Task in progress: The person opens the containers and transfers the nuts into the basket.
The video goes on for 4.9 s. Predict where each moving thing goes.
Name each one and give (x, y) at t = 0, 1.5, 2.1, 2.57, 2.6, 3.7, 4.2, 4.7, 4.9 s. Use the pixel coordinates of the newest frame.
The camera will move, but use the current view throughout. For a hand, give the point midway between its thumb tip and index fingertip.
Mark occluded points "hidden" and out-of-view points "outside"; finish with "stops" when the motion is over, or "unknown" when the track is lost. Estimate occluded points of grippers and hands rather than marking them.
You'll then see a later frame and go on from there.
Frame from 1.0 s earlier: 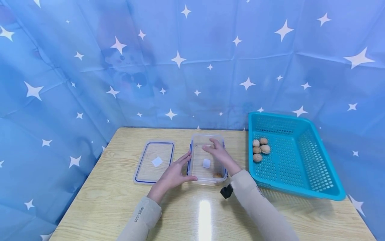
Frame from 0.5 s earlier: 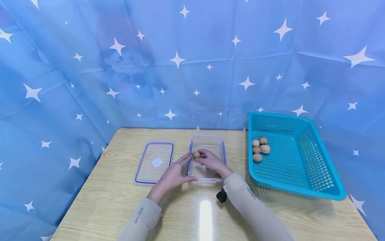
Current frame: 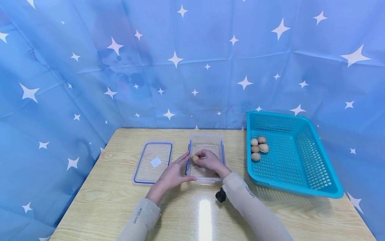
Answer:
brown walnut: (196, 159) (210, 129) (241, 116) (259, 121) (260, 122) (267, 143) stops
right hand: (199, 158) (215, 129) (246, 116) (265, 120) (266, 120) (276, 143) (278, 138) (276, 125) (272, 120)

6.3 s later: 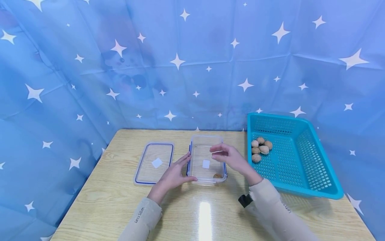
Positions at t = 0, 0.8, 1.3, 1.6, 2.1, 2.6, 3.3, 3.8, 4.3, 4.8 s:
brown walnut: (217, 176) (203, 175) (195, 174) (195, 174) (194, 173) (196, 164) (218, 135) (244, 121) (263, 126) (271, 134)
right hand: (216, 152) (202, 172) (199, 173) (199, 173) (199, 173) (200, 163) (223, 133) (250, 119) (268, 122) (276, 132)

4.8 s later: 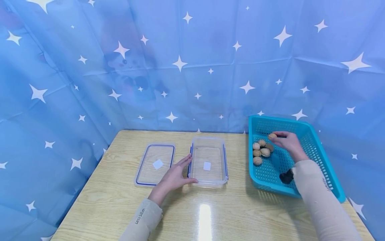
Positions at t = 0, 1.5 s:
brown walnut: (273, 137) (274, 154)
right hand: (277, 134) (282, 151)

